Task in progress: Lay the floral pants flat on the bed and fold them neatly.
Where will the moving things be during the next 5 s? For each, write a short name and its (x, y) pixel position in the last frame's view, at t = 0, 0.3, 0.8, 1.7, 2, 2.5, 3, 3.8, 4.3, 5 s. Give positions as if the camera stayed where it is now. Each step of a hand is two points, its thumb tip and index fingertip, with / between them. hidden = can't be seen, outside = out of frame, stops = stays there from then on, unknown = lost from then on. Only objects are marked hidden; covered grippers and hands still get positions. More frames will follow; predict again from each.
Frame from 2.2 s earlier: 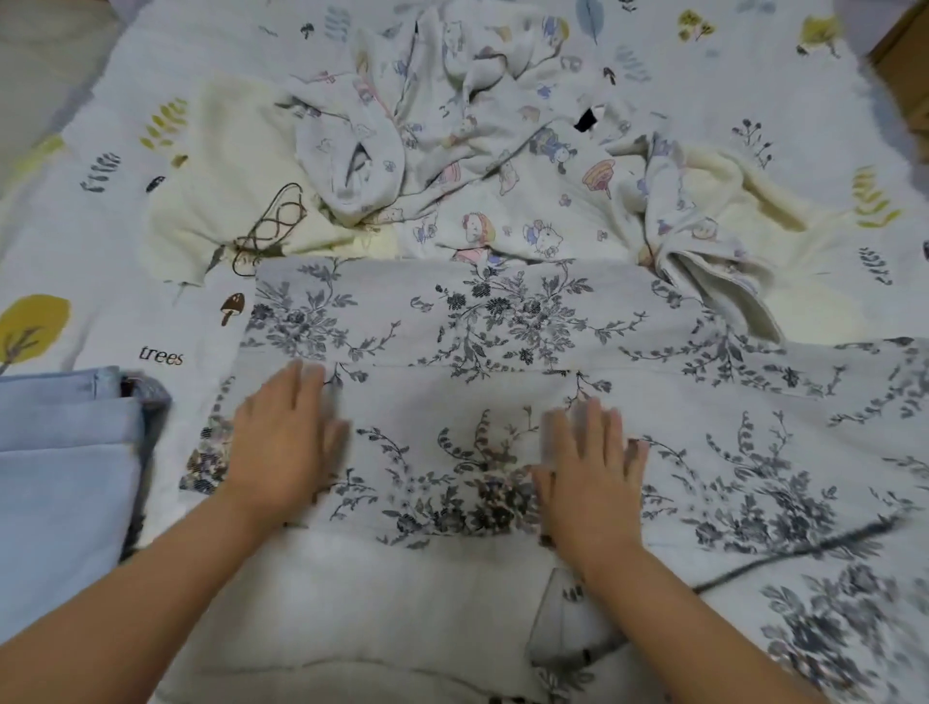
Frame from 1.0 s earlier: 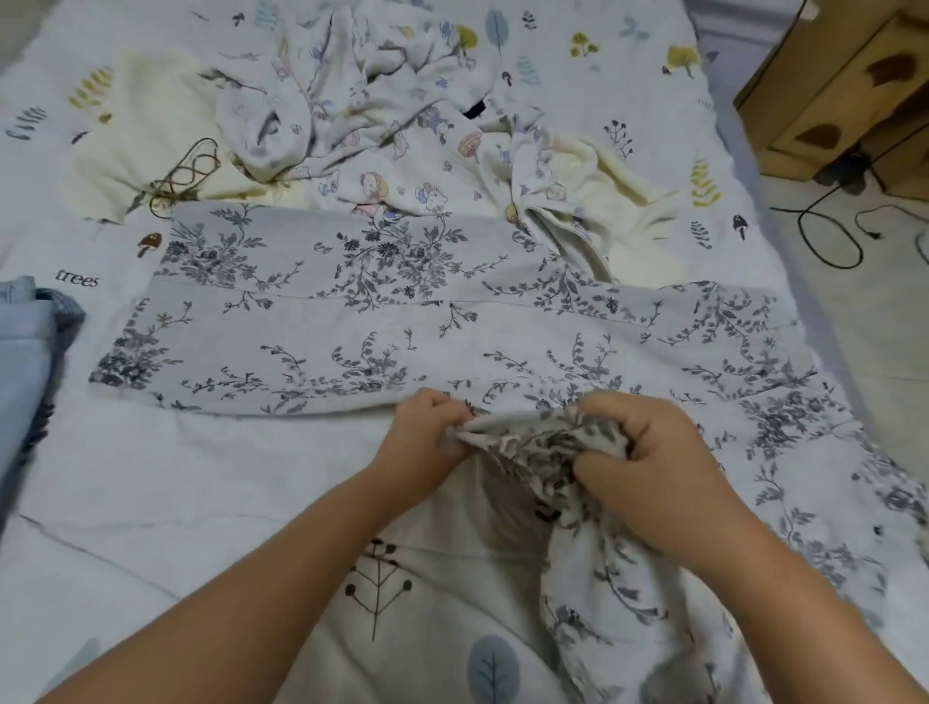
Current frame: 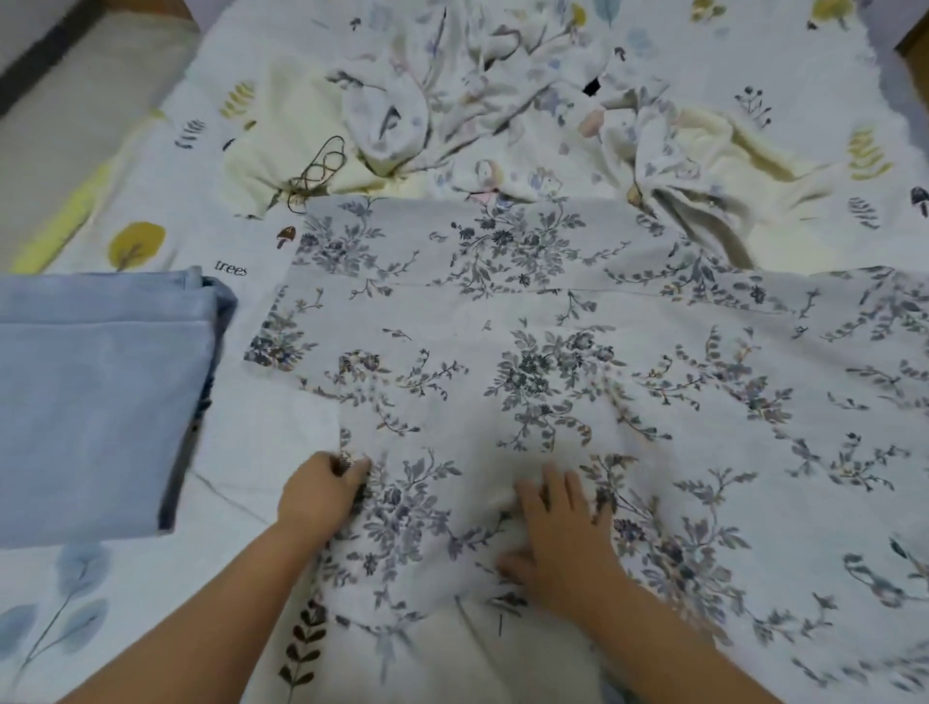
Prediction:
grey floral pants: (624, 428) (583, 421) (553, 421) (567, 432) (592, 418) (669, 419) (726, 411) (784, 426) (732, 420) (807, 362)
left hand: (365, 458)/(344, 488) (310, 409)/(286, 428) (232, 483)/(218, 485) (438, 452)/(431, 401) (555, 431)/(557, 419) (851, 541)/(817, 506) (876, 517)/(883, 507) outside (919, 641)/outside (823, 318)/(813, 324)
right hand: (502, 541)/(517, 471) (482, 498)/(474, 476) (428, 520)/(451, 471) (560, 511)/(558, 459) (674, 490)/(652, 475) outside outside outside outside outside

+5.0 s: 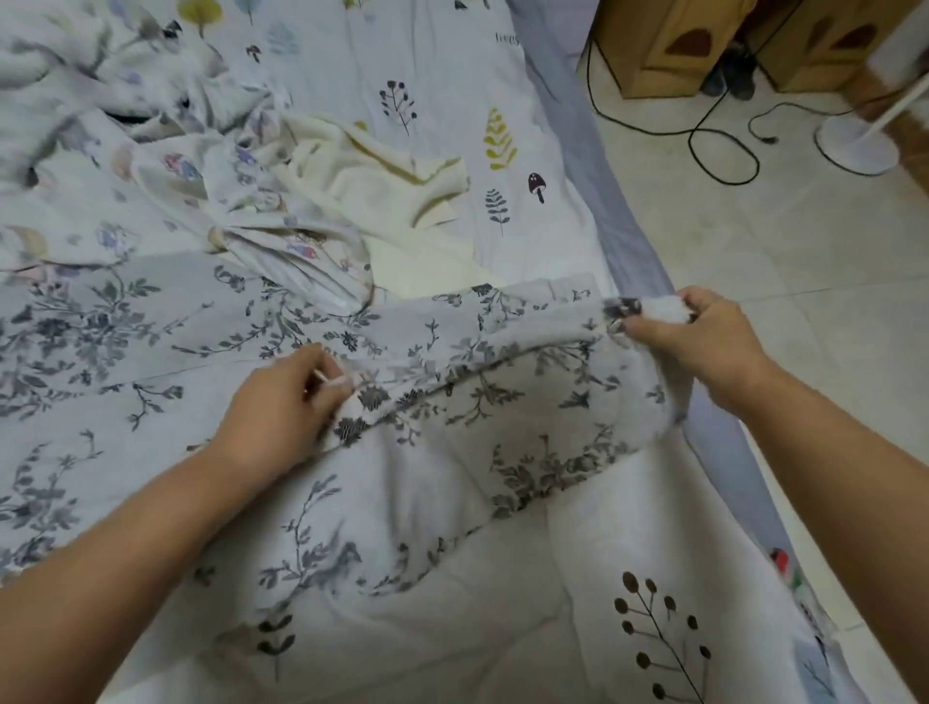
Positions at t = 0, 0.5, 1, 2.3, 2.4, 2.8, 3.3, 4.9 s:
grey floral pants: (334, 435) (313, 410) (306, 394) (319, 429) (294, 437) (229, 454) (174, 447) (116, 414)
left hand: (354, 375)/(343, 385) (256, 309)/(224, 327) (251, 293)/(233, 292) (252, 416)/(251, 397) (217, 442)/(204, 430) (99, 508)/(93, 489) outside outside
right hand: (620, 321)/(645, 314) (595, 297)/(596, 296) (586, 315)/(610, 321) (469, 385)/(468, 364) (452, 397)/(440, 383) (292, 457)/(276, 437) (132, 442)/(128, 429) (92, 440)/(101, 378)

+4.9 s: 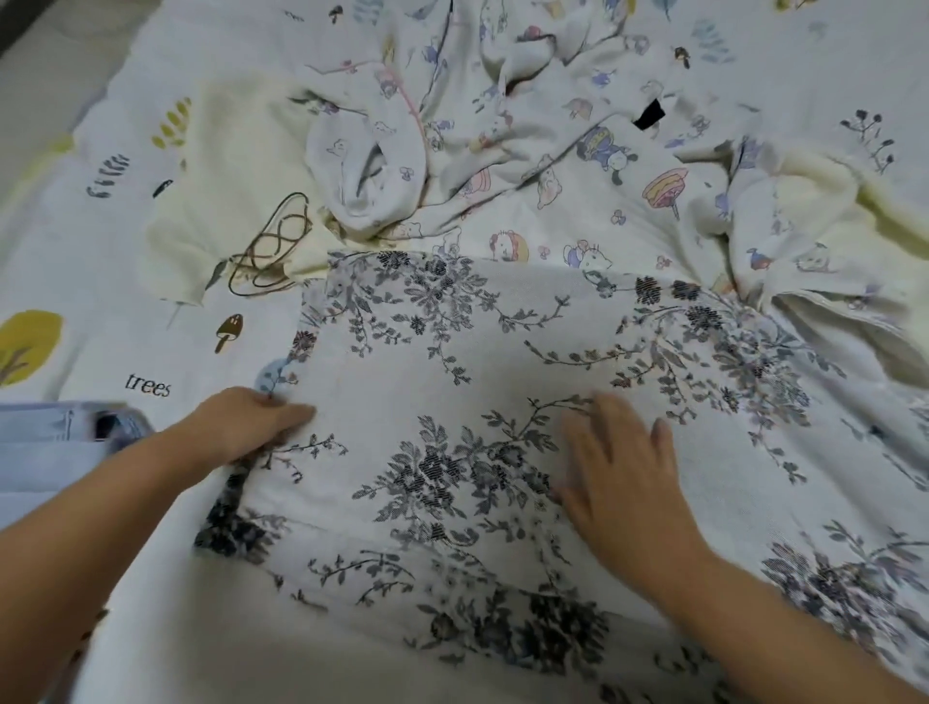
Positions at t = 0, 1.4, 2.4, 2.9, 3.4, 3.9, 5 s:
grey floral pants: (610, 479) (640, 616) (608, 574) (581, 587) (601, 606) (727, 679) (882, 651)
left hand: (317, 405)/(286, 436) (190, 568)/(165, 538) (507, 402)/(482, 361) (471, 503)/(466, 436) (189, 537)/(155, 517) (385, 544)/(383, 449) (611, 583)/(563, 508)
right hand: (565, 493)/(580, 425) outside (827, 393)/(837, 370) (621, 523)/(634, 450) (588, 610)/(586, 549) (679, 645)/(670, 574) (874, 644)/(885, 621)

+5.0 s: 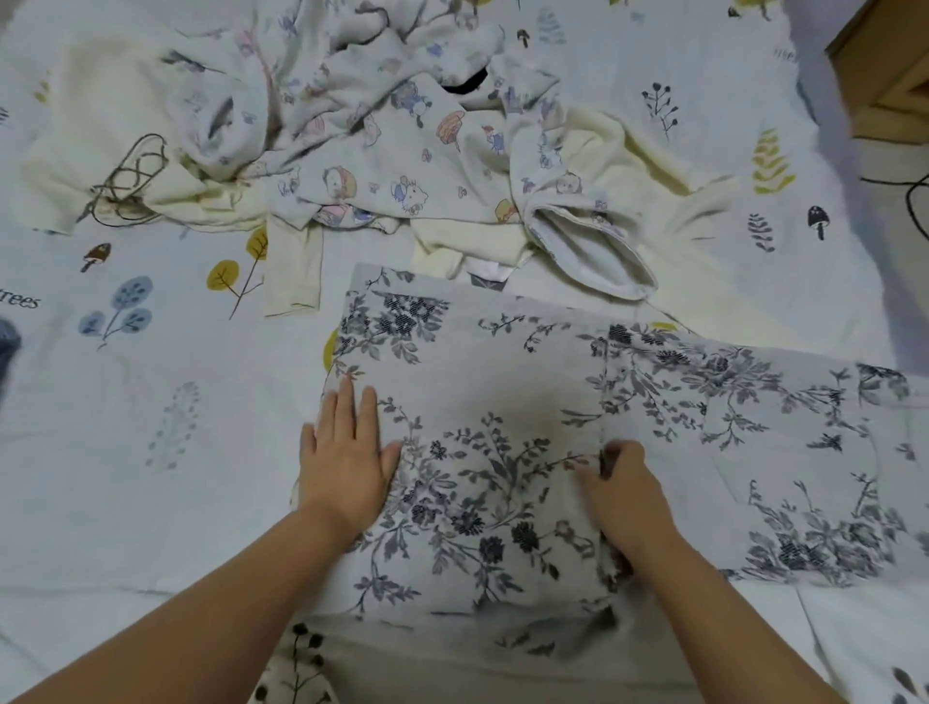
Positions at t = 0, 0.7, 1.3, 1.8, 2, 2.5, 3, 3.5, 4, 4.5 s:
grey floral pants: (581, 457) (581, 451) (581, 441) (590, 462) (601, 458) (591, 465) (657, 476) (496, 459) (480, 456) (480, 447)
left hand: (395, 429)/(364, 377) (486, 590)/(477, 512) (485, 402)/(472, 347) (505, 476)/(480, 418) (528, 470)/(504, 412) (586, 521)/(573, 455) (521, 351)/(547, 352) (400, 398)/(386, 390) (435, 415)/(412, 347) (429, 480)/(407, 416)
right hand: (579, 455)/(598, 445) (576, 376)/(599, 371) (510, 450)/(546, 392) (543, 529)/(561, 473) (633, 501)/(620, 480) (862, 512)/(861, 529) (679, 455)/(704, 445) (514, 519)/(507, 483) (529, 426)/(576, 372) (518, 499)/(547, 459)

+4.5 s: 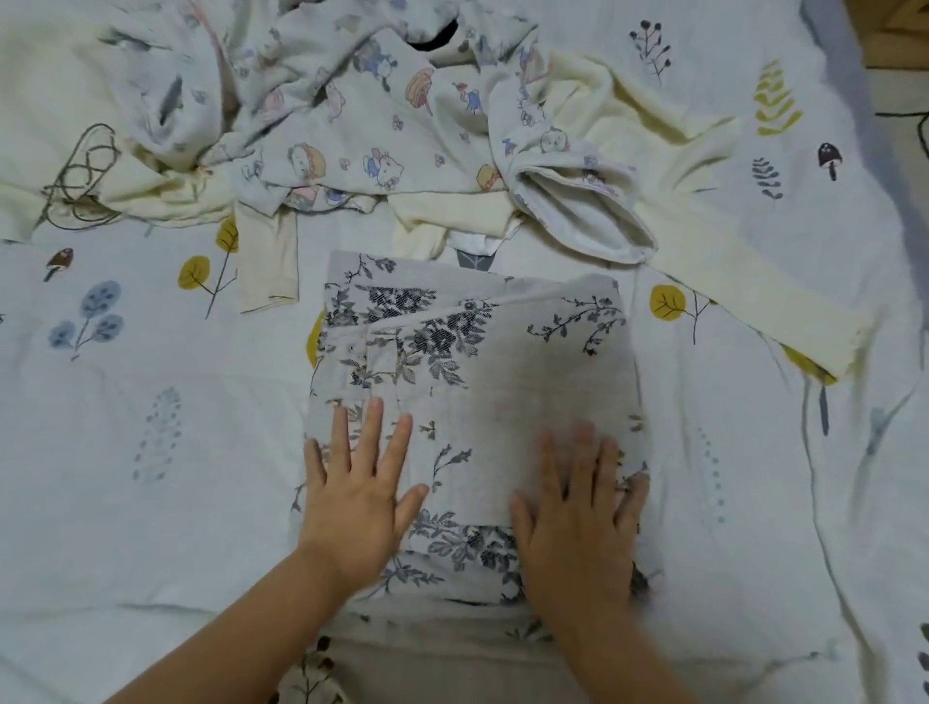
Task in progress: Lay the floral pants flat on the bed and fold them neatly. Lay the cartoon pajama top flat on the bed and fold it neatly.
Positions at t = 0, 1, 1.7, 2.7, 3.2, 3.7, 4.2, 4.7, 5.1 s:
grey floral pants: (476, 435) (475, 432) (230, 422) outside outside outside stops
left hand: (426, 473)/(398, 408) (360, 418)/(312, 438) outside outside outside outside outside (127, 208)/(144, 184) (200, 160)/(211, 142)
right hand: (520, 485)/(549, 440) (554, 411)/(592, 365) outside outside outside outside (26, 363)/(64, 339) (391, 197)/(386, 156) (400, 131)/(399, 68)

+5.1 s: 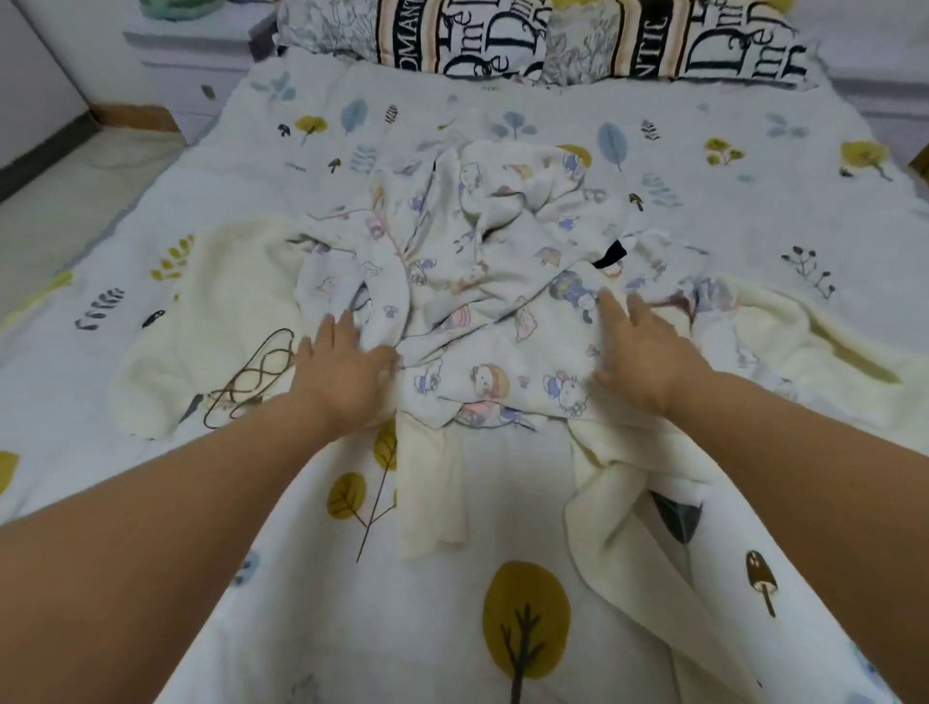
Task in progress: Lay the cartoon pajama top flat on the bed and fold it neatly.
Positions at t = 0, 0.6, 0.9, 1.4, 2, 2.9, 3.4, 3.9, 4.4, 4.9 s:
cartoon pajama top: (486, 305) (508, 293) (600, 340) hidden hidden hidden hidden hidden hidden hidden
left hand: (382, 375)/(388, 350) (394, 183)/(432, 190) unknown
right hand: (603, 364)/(602, 301) (570, 451)/(569, 400) unknown

